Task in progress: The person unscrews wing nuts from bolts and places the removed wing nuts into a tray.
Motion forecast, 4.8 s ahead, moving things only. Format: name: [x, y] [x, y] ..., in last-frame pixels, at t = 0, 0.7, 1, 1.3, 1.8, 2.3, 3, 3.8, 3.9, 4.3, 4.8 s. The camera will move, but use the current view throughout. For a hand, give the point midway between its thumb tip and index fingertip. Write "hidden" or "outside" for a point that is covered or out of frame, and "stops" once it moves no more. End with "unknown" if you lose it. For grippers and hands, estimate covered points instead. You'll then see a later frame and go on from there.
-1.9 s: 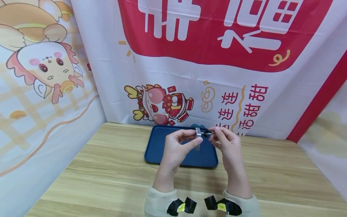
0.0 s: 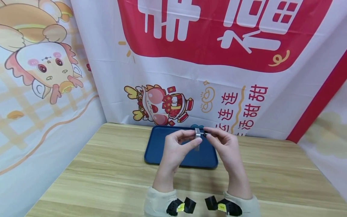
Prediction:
right hand: [203, 132] [205, 130] [211, 128] [208, 128] [206, 130] [206, 129] [203, 130] [203, 132] [203, 133] [207, 128] [207, 130]

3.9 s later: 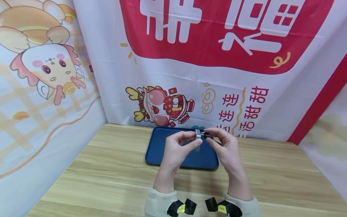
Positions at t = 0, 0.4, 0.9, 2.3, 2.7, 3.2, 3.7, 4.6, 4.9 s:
right hand: [203, 134] [208, 129] [208, 131] [202, 134] [202, 135] [210, 129] [210, 131] [208, 133] [206, 134]

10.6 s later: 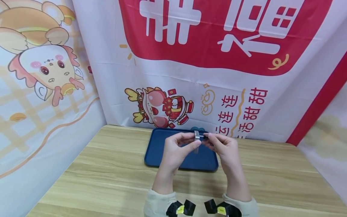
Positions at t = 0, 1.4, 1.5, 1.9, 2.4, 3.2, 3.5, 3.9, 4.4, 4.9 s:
right hand: [204, 134] [203, 137] [203, 136] [211, 129] [208, 134] [204, 135] [203, 135] [203, 135] [202, 135] [210, 131]

